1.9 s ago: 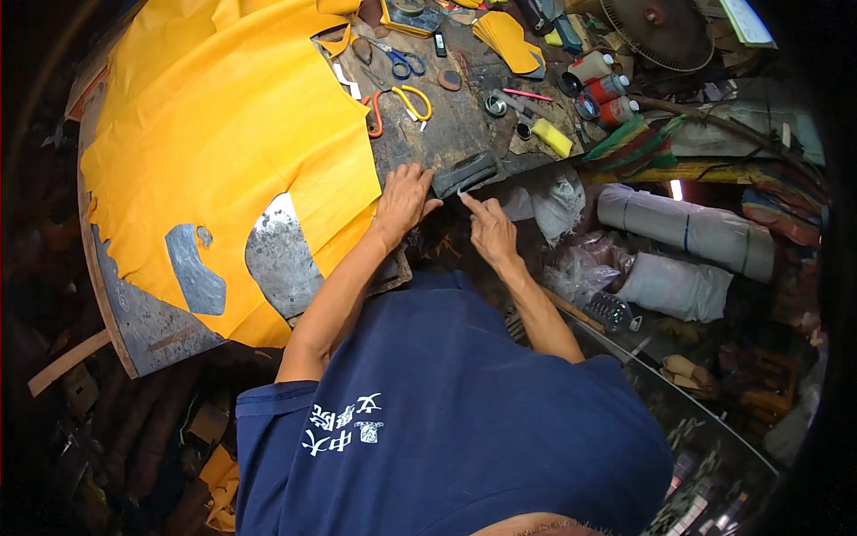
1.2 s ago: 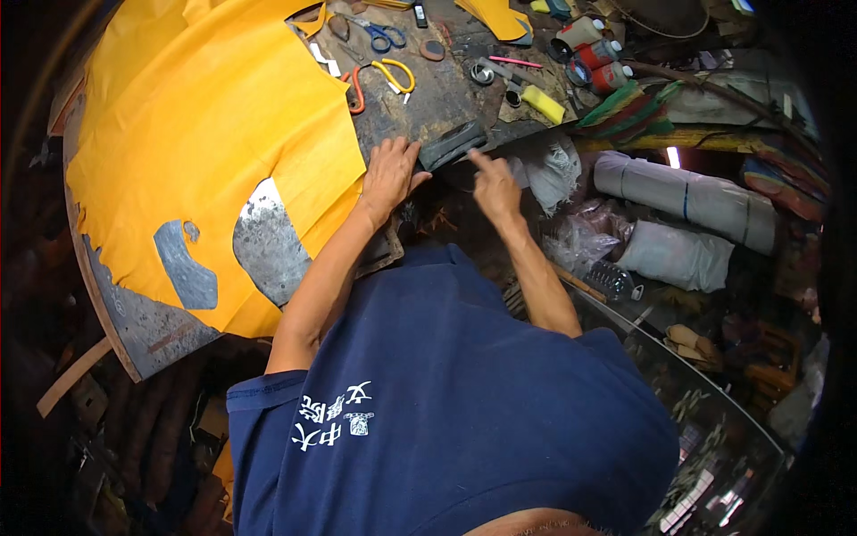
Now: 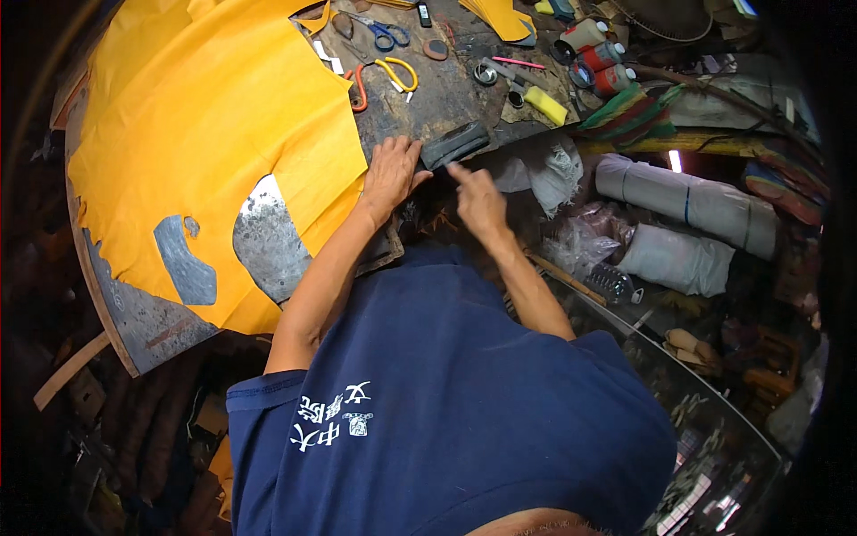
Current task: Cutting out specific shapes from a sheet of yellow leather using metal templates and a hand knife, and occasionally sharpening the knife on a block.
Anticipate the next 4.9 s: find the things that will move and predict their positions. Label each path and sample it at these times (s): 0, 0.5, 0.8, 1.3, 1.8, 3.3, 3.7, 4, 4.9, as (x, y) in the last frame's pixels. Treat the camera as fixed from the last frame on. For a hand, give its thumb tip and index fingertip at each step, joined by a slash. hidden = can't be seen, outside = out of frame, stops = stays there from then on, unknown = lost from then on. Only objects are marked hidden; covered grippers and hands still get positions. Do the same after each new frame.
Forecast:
small metal hand knife: (451, 169) (525, 105) (523, 105) (474, 154) (483, 147) hidden (450, 162) (465, 156) (456, 150)
right hand: (466, 184)/(456, 164) (531, 118)/(524, 103) (530, 116)/(520, 104) (485, 174)/(472, 155) (482, 171)/(470, 153) (470, 174)/(459, 153) (473, 176)/(460, 157) (475, 175)/(464, 155) (468, 174)/(453, 157)

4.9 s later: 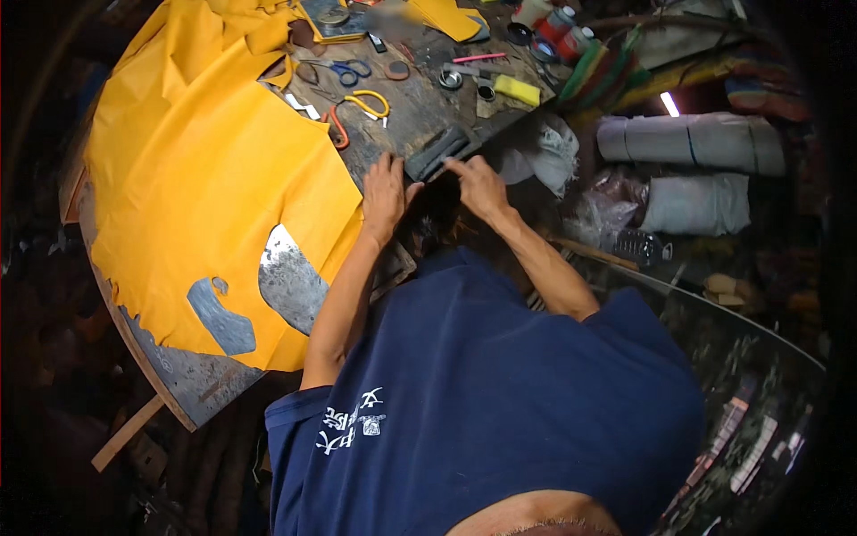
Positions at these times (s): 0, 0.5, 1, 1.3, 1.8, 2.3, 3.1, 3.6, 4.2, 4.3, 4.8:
small metal hand knife: (447, 162) (465, 160) (465, 157) (464, 157) (466, 157) (461, 162) (466, 157) (448, 172) (458, 162) (435, 186) (451, 169)
right hand: (464, 182)/(445, 170) (470, 182)/(455, 167) (471, 180)/(457, 165) (470, 181)/(455, 166) (473, 175)/(459, 161) (473, 177)/(460, 161) (474, 176)/(461, 158) (464, 186)/(449, 171) (468, 185)/(454, 169) (460, 193)/(444, 180) (470, 182)/(454, 168)

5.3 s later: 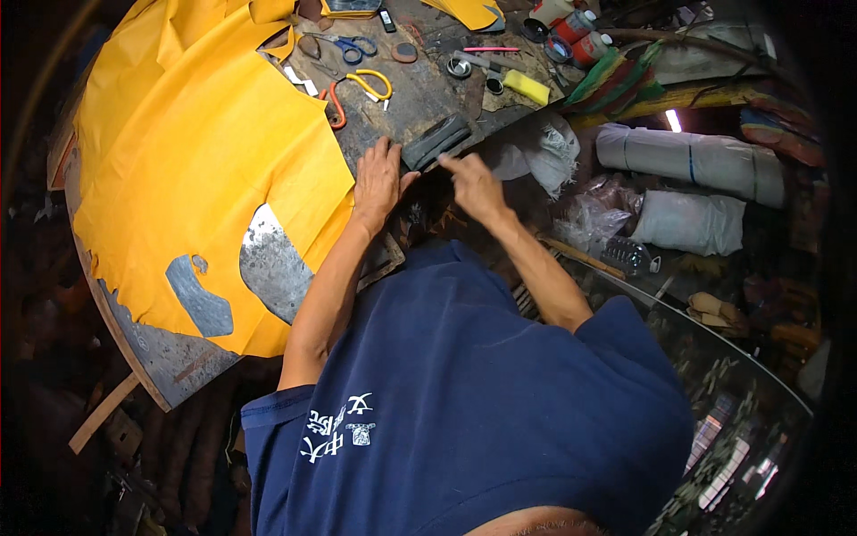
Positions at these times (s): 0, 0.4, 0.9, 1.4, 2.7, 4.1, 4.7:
small metal hand knife: (442, 159) (469, 142) (469, 140) (481, 135) (457, 153) (435, 169) (446, 161)
right hand: (461, 173)/(447, 157) (466, 166)/(454, 149) (472, 161)/(460, 145) (482, 155)/(475, 137) (460, 159)/(459, 149) (442, 172)/(440, 159) (450, 166)/(449, 152)

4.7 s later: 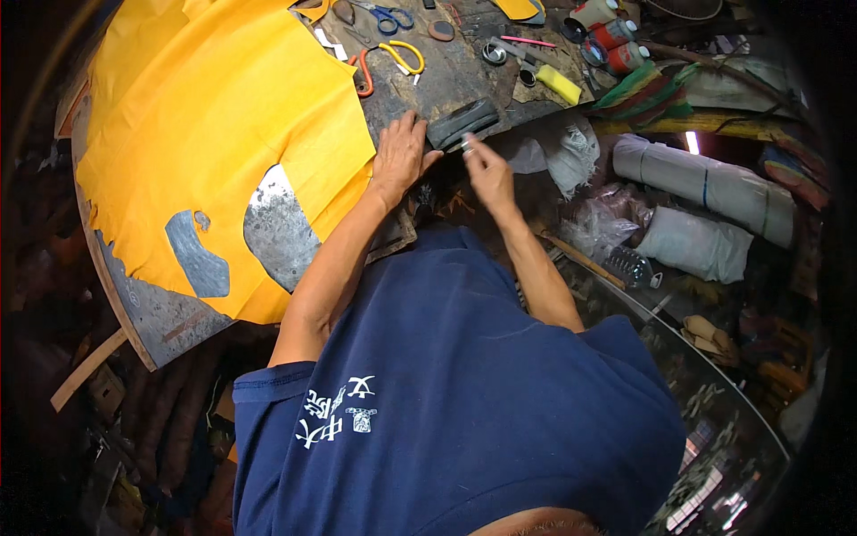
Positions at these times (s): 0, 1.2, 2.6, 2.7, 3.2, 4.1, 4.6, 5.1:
small metal hand knife: (467, 145) (455, 154) (476, 135) (462, 145) (473, 138) (473, 136) (487, 134) (483, 135)
right hand: (471, 150)/(472, 137) (465, 155)/(463, 139) (483, 152)/(472, 138) (483, 151)/(473, 138) (488, 150)/(479, 135) (487, 151)/(478, 136) (485, 145)/(488, 126) (483, 144)/(483, 132)

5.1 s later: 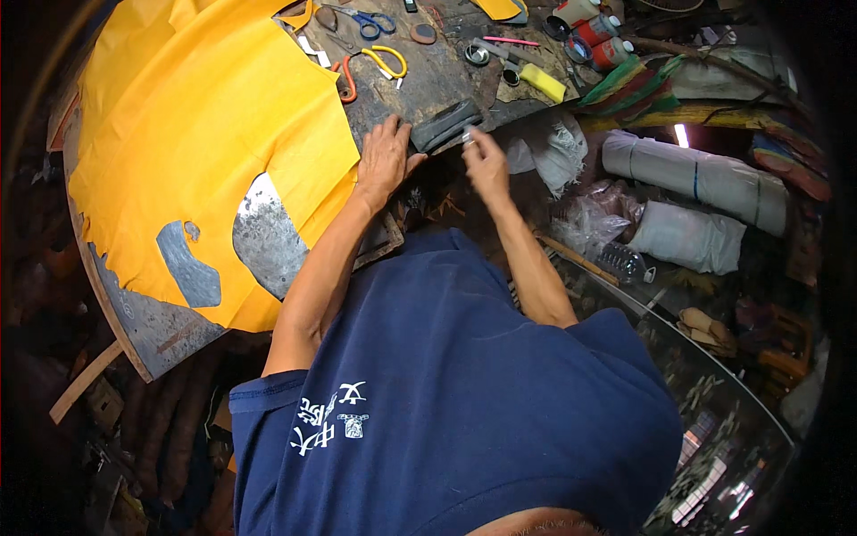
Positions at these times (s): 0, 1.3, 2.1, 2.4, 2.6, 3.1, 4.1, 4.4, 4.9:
small metal hand knife: (467, 137) (459, 141) (465, 137) (450, 148) (462, 139) (462, 141) (458, 137) (442, 148) (450, 142)

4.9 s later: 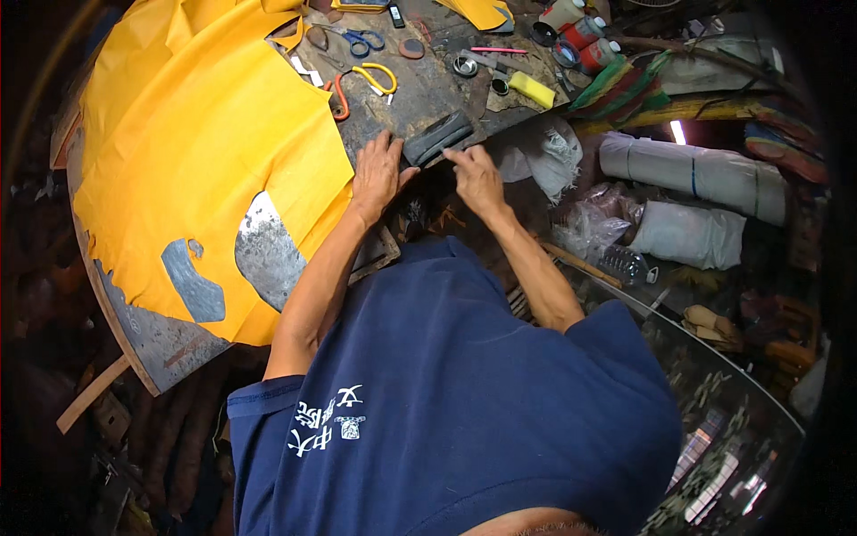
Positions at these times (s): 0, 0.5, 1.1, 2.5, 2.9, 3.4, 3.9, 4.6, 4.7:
small metal hand knife: (446, 153) (496, 142) (501, 197) (388, 65) (314, 50) (323, 42) (298, 42) (305, 45) (299, 51)
large yellow leather sheet: (209, 151) (209, 151) (209, 151) (202, 136) (191, 150) (190, 148) (189, 146) (193, 143) (187, 154)
left hand: (415, 168)/(402, 139) (415, 166)/(400, 136) (404, 155)/(396, 141) (278, 55)/(276, 48) (285, 57)/(285, 52) (289, 55)/(286, 42) (275, 44)/(279, 44) stops
right hand: (465, 161)/(454, 151) (490, 148)/(490, 130) (492, 172)/(483, 180) (391, 76)/(380, 58) (319, 59)/(308, 43) (315, 54)/(316, 39) (306, 46)/(290, 35) (311, 49)/(296, 41) (309, 53)/(295, 45)

